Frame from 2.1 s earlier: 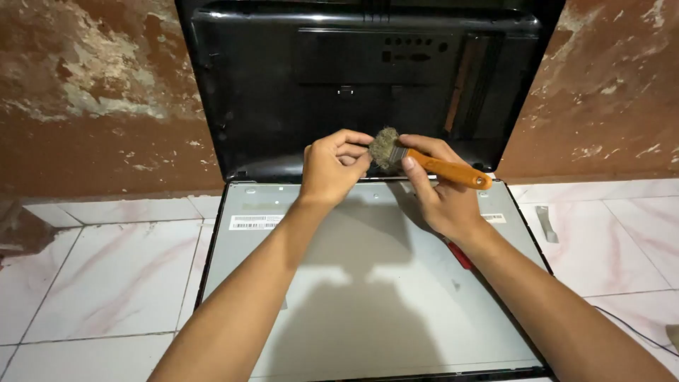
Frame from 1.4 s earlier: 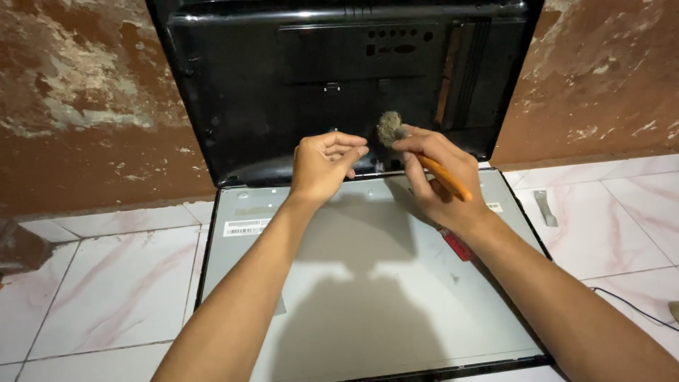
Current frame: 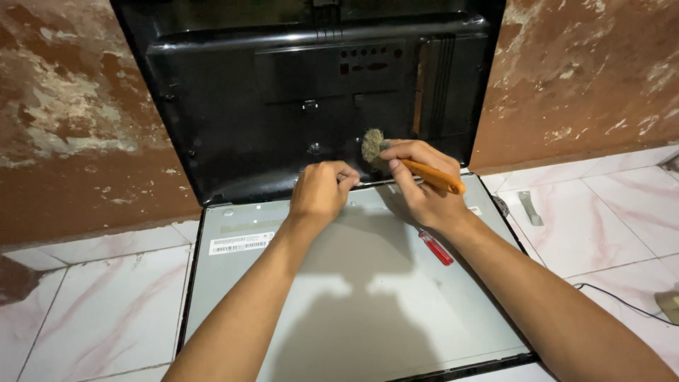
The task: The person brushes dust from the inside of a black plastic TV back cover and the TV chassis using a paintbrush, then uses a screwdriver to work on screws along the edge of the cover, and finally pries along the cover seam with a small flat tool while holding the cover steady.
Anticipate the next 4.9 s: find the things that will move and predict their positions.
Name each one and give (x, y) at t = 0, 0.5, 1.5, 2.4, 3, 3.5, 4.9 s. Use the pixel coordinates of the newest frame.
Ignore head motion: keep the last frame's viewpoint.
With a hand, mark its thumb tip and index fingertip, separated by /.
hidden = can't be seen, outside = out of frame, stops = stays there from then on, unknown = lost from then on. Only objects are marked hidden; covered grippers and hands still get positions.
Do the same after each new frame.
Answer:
orange-handled paintbrush: (410, 166) (409, 168) (400, 168) (397, 177) (400, 170) (385, 182) outside
small silver metal piece: (351, 155) (358, 181) (344, 160) (348, 159) (351, 163) (348, 163) hidden
left hand: (352, 185)/(354, 182) (351, 183)/(356, 182) (341, 160)/(342, 151) (343, 160)/(345, 145) (345, 164)/(347, 152) (344, 165)/(347, 152) (292, 236)/(292, 218)
right hand: (392, 156)/(380, 157) (391, 160)/(379, 160) (386, 165)/(374, 150) (380, 172)/(368, 162) (385, 162)/(373, 157) (369, 178)/(356, 160) outside

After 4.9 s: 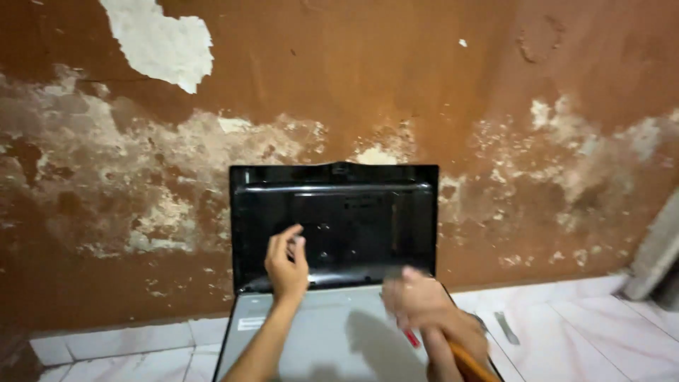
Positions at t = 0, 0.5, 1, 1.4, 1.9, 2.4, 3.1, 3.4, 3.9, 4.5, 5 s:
orange-handled paintbrush: (451, 348) outside outside (383, 283) (342, 279) (335, 277) (323, 258) (319, 254) (306, 259) (301, 254) (325, 216)
small silver metal piece: hidden hidden hidden hidden hidden hidden hidden hidden hidden (295, 205) (309, 220)
left hand: (300, 240)/(300, 228) outside/(185, 366) outside outside outside (259, 288)/(265, 282) (318, 211)/(319, 224) (300, 199)/(308, 211) (292, 199)/(299, 215) (292, 209)/(302, 204) (307, 224)/(313, 215)
right hand: (424, 328)/(407, 337) outside outside/(485, 377) (374, 274)/(377, 272) (343, 276)/(352, 276) (334, 281)/(348, 282) (316, 271)/(322, 262) (318, 275)/(322, 254) (311, 284)/(317, 259) (323, 275)/(317, 267) (326, 243)/(333, 233)

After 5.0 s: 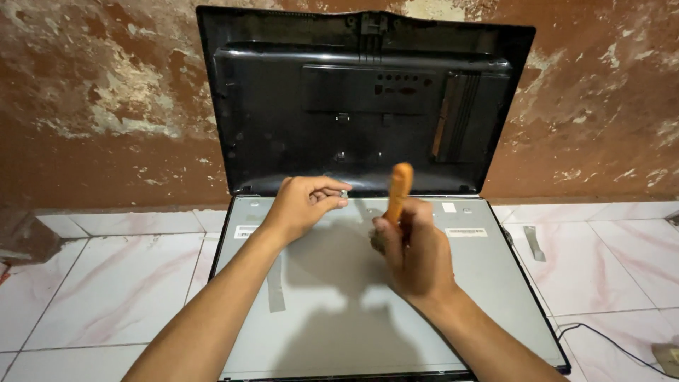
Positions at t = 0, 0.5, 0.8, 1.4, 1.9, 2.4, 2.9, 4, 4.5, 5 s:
orange-handled paintbrush: (394, 209) (381, 223) (376, 227) (361, 255) (374, 251) stops
red-handled screwdriver: (435, 243) (435, 243) (435, 243) (425, 227) (418, 217) (298, 280) (289, 273) (291, 277) (292, 288) (281, 308)
small silver metal piece: (344, 194) (349, 202) (354, 198) (306, 161) (306, 163) (306, 165) (308, 166) (310, 171) stops
left hand: (341, 199)/(350, 188) (344, 211)/(354, 198) (346, 209)/(356, 198) (307, 171)/(309, 159) (308, 173)/(310, 161) (306, 174)/(308, 163) (309, 177)/(311, 165) (310, 181)/(313, 170) stops
right hand: (369, 231)/(382, 220) (367, 221)/(366, 226) (367, 226)/(364, 239) (367, 248)/(373, 227) (426, 232)/(438, 232) (332, 282)/(311, 273) (317, 277)/(304, 271) (312, 275)/(304, 280) (310, 283)/(299, 289) (305, 300)/(291, 306)

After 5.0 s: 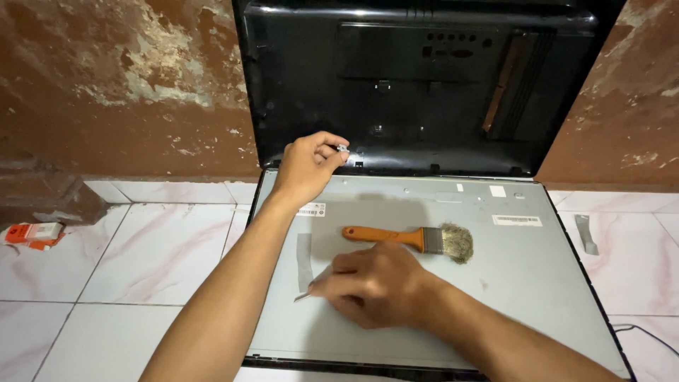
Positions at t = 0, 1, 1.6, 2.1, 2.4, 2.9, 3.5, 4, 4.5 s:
red-handled screwdriver: (309, 294) (314, 272) (305, 270) (305, 270) (303, 266) (343, 234) (348, 226) (358, 225) (363, 230)
strip of grey tape: (304, 261) (304, 261) (301, 260) (302, 260) (303, 250) (311, 242) (314, 238) (315, 232) (317, 231)
right hand: (333, 285)/(319, 291) (348, 261)/(317, 267) (347, 264)/(311, 263) (324, 283)/(298, 262) (317, 270)/(304, 260) (333, 240)/(324, 238) (336, 237)/(327, 234) (337, 232)/(331, 229) (338, 233)/(331, 230)

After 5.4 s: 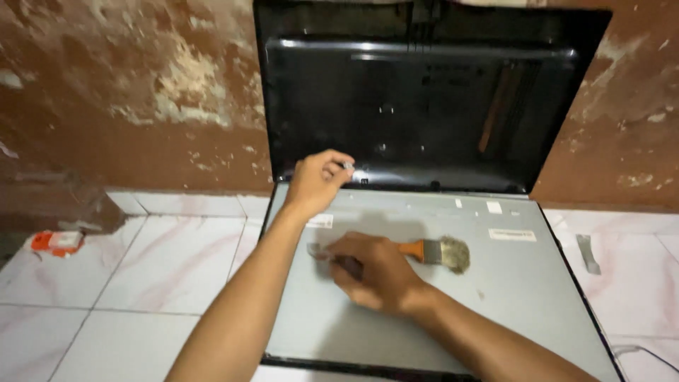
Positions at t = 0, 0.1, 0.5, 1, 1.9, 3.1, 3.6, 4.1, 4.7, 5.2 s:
red-handled screwdriver: (348, 263) (350, 257) (352, 254) (374, 244) (330, 259) hidden (379, 265) hidden hidden (594, 316)
small silver metal piece: (347, 166) (348, 162) (350, 168) (350, 166) (347, 166) (347, 162) (346, 161) (353, 165) (342, 173) (323, 172)
strip of grey tape: (317, 251) (317, 246) (320, 249) (332, 239) (316, 248) (339, 229) (337, 233) outside (614, 332) (585, 313)
left hand: (349, 174)/(352, 164) (349, 174)/(351, 164) (350, 175)/(354, 164) (349, 175)/(353, 165) (347, 175)/(352, 163) (348, 176)/(352, 166) (346, 171)/(350, 160) (353, 176)/(355, 164) (340, 182)/(339, 171) (322, 177)/(323, 166)
right hand: (338, 269)/(321, 255) (340, 267)/(323, 256) (339, 250)/(327, 248) (362, 233)/(364, 236) (336, 258)/(339, 255) (350, 243)/(355, 247) (351, 239)/(352, 238) outside (611, 328)/(615, 328) (570, 317)/(583, 309)

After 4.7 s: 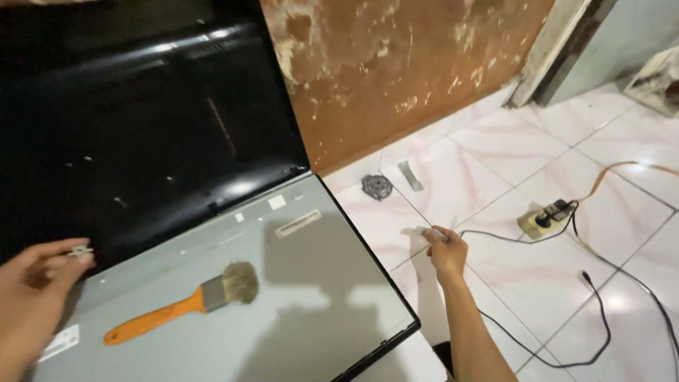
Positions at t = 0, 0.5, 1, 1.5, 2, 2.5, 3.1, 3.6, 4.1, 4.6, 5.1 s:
red-handled screwdriver: hidden (419, 229) (364, 223) (282, 214) (150, 199) (122, 242) (128, 231) (127, 234) (138, 257) (128, 261) (158, 234)
small silver metal piece: (80, 250) (66, 256) (70, 259) (85, 266) (89, 288) (72, 272) (85, 265) (85, 262) (96, 274) (86, 280) hidden
strip of grey tape: (433, 235) (413, 229) hidden hidden hidden hidden hidden hidden hidden hidden hidden
left hand: (80, 264)/(75, 250) (67, 264)/(64, 249) (69, 271)/(61, 256) (89, 278)/(86, 260) (91, 300)/(88, 284) (76, 282)/(79, 269) (88, 281)/(88, 264) (91, 283)/(92, 266) (99, 287)/(95, 273) (102, 289)/(99, 275) (96, 288)/(93, 269)
right hand: (429, 234)/(434, 230) (405, 240)/(411, 227) (406, 241)/(425, 204) (456, 218)/(447, 211) (167, 215)/(160, 206) (113, 255)/(89, 239) (109, 242)/(118, 231) (106, 254)/(108, 239) (112, 275)/(99, 264) (107, 276)/(95, 271) (126, 250)/(112, 242)

